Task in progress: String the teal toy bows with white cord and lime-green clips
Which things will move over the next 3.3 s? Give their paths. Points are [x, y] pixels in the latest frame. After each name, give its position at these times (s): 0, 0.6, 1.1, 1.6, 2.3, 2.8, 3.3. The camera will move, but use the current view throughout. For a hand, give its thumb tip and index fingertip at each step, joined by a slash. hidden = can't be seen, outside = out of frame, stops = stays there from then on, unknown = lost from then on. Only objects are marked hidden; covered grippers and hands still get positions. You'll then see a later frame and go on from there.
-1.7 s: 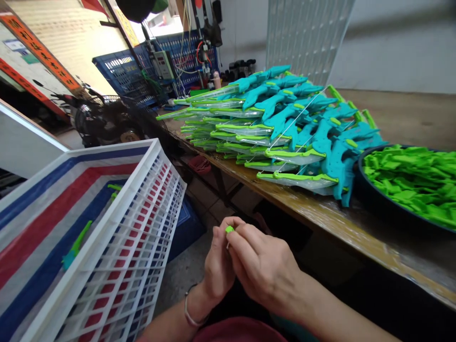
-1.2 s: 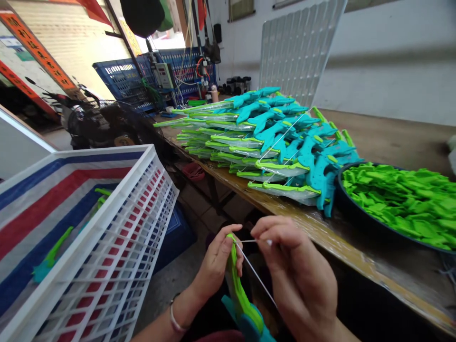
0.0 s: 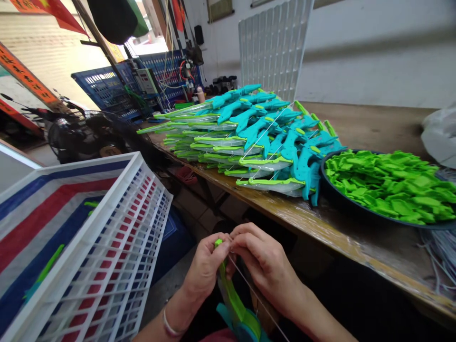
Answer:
teal and green toy bow: [247, 329] [250, 332] [251, 334] [255, 339] outside [247, 327] [237, 307]
white cord: [258, 296] [257, 296] [260, 295] [271, 309] [275, 307] [267, 296] [264, 295]
right hand: [237, 246]/[232, 257] [237, 245]/[231, 252] [248, 235]/[247, 250] [234, 248]/[231, 251] [266, 249]/[260, 241] [258, 248]/[267, 259] [260, 245]/[276, 259]

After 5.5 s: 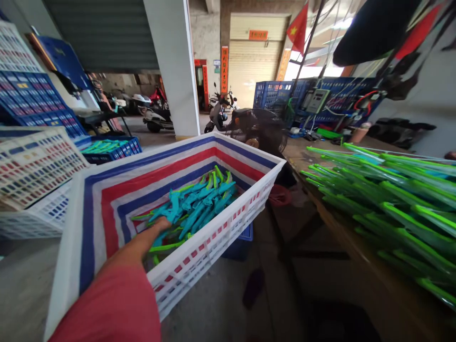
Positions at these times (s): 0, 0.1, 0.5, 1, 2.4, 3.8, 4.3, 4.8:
teal and green toy bow: hidden hidden [156, 139] hidden outside outside outside outside

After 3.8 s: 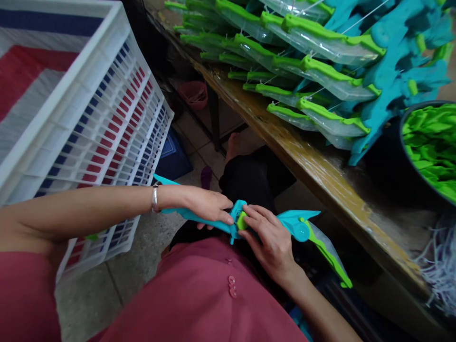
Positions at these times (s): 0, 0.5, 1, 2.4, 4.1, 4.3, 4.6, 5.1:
teal and green toy bow: [237, 220] [236, 218] [237, 217] [245, 216] [218, 181] [229, 183] [252, 186] [270, 182]
lime-green clip: hidden hidden hidden hidden hidden [393, 169] [286, 206] [283, 195]
left hand: [234, 224]/[224, 223] [234, 223]/[225, 222] [241, 223]/[226, 221] [243, 227]/[237, 214] [216, 203]/[242, 186] [235, 203]/[245, 196] [258, 196]/[252, 197] [279, 196]/[274, 194]
right hand: [243, 229]/[240, 220] [240, 229]/[238, 218] [242, 225]/[239, 216] [245, 219]/[247, 211] unknown

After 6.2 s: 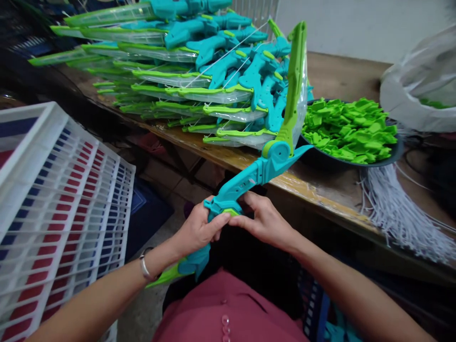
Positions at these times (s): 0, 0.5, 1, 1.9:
teal and green toy bow: [224, 203] [227, 206] [246, 216] [230, 231]
lime-green clip: [230, 212] [231, 213] [249, 224] [230, 236]
left hand: [231, 214]/[225, 220] [232, 215]/[226, 222] [251, 225]/[240, 231] [230, 237]/[233, 244]
right hand: [227, 218]/[227, 205] [229, 219]/[229, 208] [242, 229]/[241, 216] [372, 195]/[383, 190]

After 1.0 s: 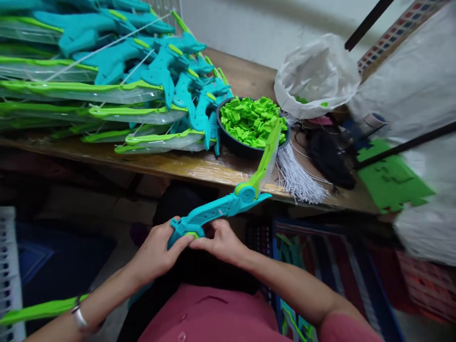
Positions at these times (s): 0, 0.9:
teal and green toy bow: [187, 228] [169, 253]
lime-green clip: [191, 235] [171, 258]
left hand: [193, 236]/[184, 246] [168, 262]/[177, 265]
right hand: [182, 246]/[183, 228] [282, 172]/[287, 167]

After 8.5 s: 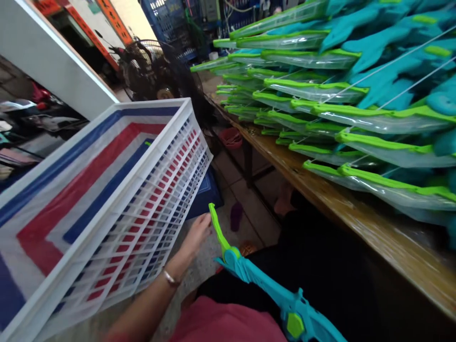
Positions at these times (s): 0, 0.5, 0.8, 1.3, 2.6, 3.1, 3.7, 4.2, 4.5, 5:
teal and green toy bow: [300, 332] outside outside [265, 316] hidden [271, 338] [284, 341] outside outside outside
white cord: [346, 325] [391, 281] [261, 240] [234, 280] [240, 249] outside [265, 244] [311, 323] [312, 330] [318, 341]
left hand: [212, 213]/[211, 215] [221, 198]/[231, 203] [217, 222]/[246, 242] [209, 243]/[242, 266] unknown

